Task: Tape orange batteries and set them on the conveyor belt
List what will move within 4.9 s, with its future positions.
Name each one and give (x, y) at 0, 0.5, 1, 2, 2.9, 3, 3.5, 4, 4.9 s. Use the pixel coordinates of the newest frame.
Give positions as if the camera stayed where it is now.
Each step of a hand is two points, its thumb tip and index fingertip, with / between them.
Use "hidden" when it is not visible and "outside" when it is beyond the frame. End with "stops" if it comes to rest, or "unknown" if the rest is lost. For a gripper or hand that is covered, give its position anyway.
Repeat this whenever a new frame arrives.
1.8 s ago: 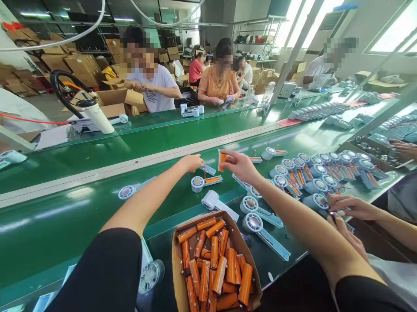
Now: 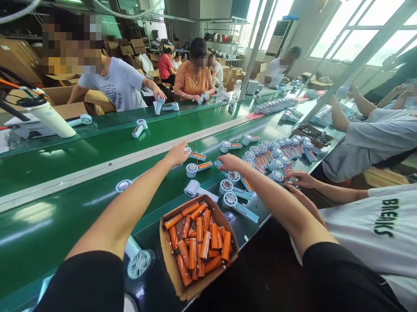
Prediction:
orange battery: hidden hidden hidden (163, 283) (213, 181) (199, 172) (207, 168) (213, 165) (213, 165)
light blue handheld fan housing: (194, 154) (209, 156) stops
light blue handheld fan housing: hidden (143, 214) (143, 214) (143, 214) (179, 178) (180, 177) (182, 175) (206, 164) (206, 164)
left hand: (190, 155)/(192, 144) outside outside outside (185, 183)/(181, 179) (183, 182)/(180, 180) (184, 171)/(183, 172) (169, 203)/(171, 189) outside
right hand: (222, 173)/(216, 165) (217, 233)/(211, 226) outside outside/(147, 301) (204, 188)/(205, 175) (193, 177)/(193, 167) (184, 182)/(183, 179) unknown

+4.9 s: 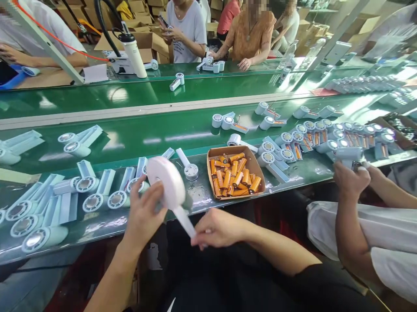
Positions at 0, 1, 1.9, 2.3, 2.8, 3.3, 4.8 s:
white tape roll: (166, 182) (190, 188) (204, 180) (175, 210) (179, 199) (185, 184) (185, 184)
orange battery: hidden (245, 170) (232, 170) (291, 169) (292, 163) (236, 129) (209, 129)
light blue handheld fan housing: (223, 119) (223, 119) (223, 119) (223, 119) (253, 105) (203, 125) (207, 126)
left hand: (164, 199)/(167, 187) (175, 201)/(191, 192) (189, 195)/(208, 186) (175, 202)/(180, 188) (239, 122)/(240, 115) (199, 136)/(197, 134) (211, 127)/(208, 125)
right hand: (194, 244)/(199, 247) (252, 171)/(251, 164) (228, 176)/(226, 164) (300, 159)/(301, 156) (292, 161)/(301, 155) (232, 129)/(235, 123) (209, 138)/(207, 134)

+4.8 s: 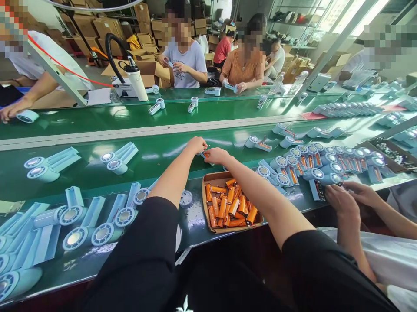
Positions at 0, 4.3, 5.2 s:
white tape roll: (178, 238) (164, 242) (182, 225)
orange battery: (205, 153) (258, 152) (258, 152)
light blue handheld fan housing: (203, 152) (252, 151) (252, 151)
left hand: (207, 149)/(205, 148) (159, 262)/(162, 243) (176, 237)/(179, 225)
right hand: (205, 162)/(204, 157) (258, 186)/(248, 199) (199, 280)/(206, 277)

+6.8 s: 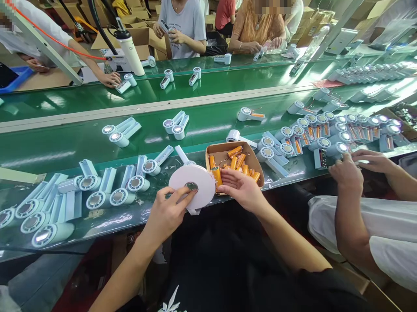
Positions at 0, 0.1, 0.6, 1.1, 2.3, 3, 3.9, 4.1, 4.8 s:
white tape roll: (192, 186) (192, 185) (168, 201) (178, 194) (178, 194) (178, 194) (173, 198) (172, 199) (184, 185)
orange battery: (217, 177) (220, 175) (258, 145) (268, 162) hidden hidden (234, 124) stops
orange battery: hidden hidden hidden hidden hidden hidden hidden (262, 146) (235, 153)
light blue handheld fan housing: (180, 127) (180, 127) (180, 127) (193, 122) (201, 127) (208, 128) (227, 123) stops
left hand: (179, 202)/(196, 190) (180, 200)/(197, 188) (174, 209)/(171, 191) (195, 135)/(194, 132) (206, 126)/(203, 125) (211, 127)/(208, 124) unknown
right hand: (217, 188)/(216, 173) (215, 189)/(211, 177) (258, 146)/(266, 133) (270, 165)/(276, 155) (206, 134)/(205, 135) (211, 134)/(206, 133) (246, 151)/(239, 142) (249, 154)/(247, 149) (230, 158)/(224, 147)

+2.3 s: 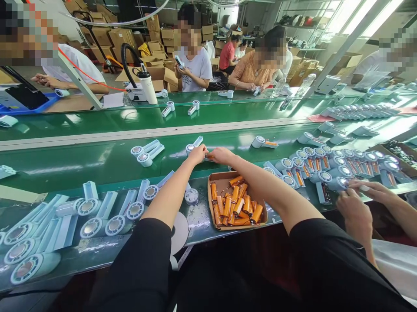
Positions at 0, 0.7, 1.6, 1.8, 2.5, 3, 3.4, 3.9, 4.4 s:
white tape roll: (179, 232) (179, 232) (173, 229) (172, 229) (186, 216) (189, 211) (169, 230) stops
orange battery: hidden hidden hidden (295, 191) (251, 211) (245, 249) (306, 193) (305, 180) (230, 142)
light blue handheld fan housing: (206, 154) (213, 156) (250, 153) stops
light blue handheld fan housing: (194, 145) (194, 145) (194, 145) (194, 145) (194, 145) (194, 145) (194, 145) (222, 133) (213, 153)
right hand: (210, 160)/(209, 160) (215, 160)/(210, 159) (250, 181)/(242, 172) (252, 185)/(251, 179) (234, 189)/(228, 177) (212, 219)/(212, 196) (288, 189)/(298, 179) (274, 202)/(275, 194) (221, 150)/(217, 146)

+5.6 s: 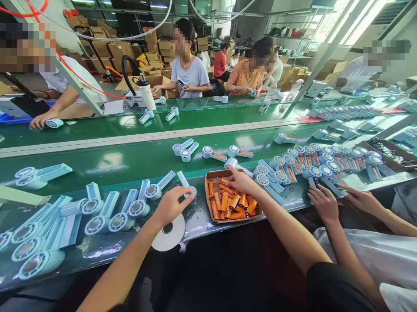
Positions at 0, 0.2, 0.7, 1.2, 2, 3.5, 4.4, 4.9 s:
white tape roll: (168, 230) (167, 229) (174, 213) (154, 192) (192, 210) (176, 215) (176, 215) hidden
orange battery: hidden (237, 179) (218, 207) (216, 238) (224, 205) (213, 158) stops
light blue handheld fan housing: (190, 152) (190, 152) (190, 152) (190, 152) (190, 152) (205, 161) (208, 157) (213, 161)
left hand: (189, 196)/(192, 195) (164, 245)/(171, 229) (175, 229)/(180, 217) (159, 211)/(155, 192) (186, 225)/(199, 216) (207, 158)/(205, 157) (213, 154)/(211, 153) (218, 155)/(215, 153)
right hand: (226, 183)/(224, 168) (234, 177)/(234, 167) (211, 215)/(209, 199) (211, 252)/(205, 238) (215, 216)/(213, 202) (211, 158)/(211, 156) (208, 164)/(211, 160) (215, 163)/(214, 163)

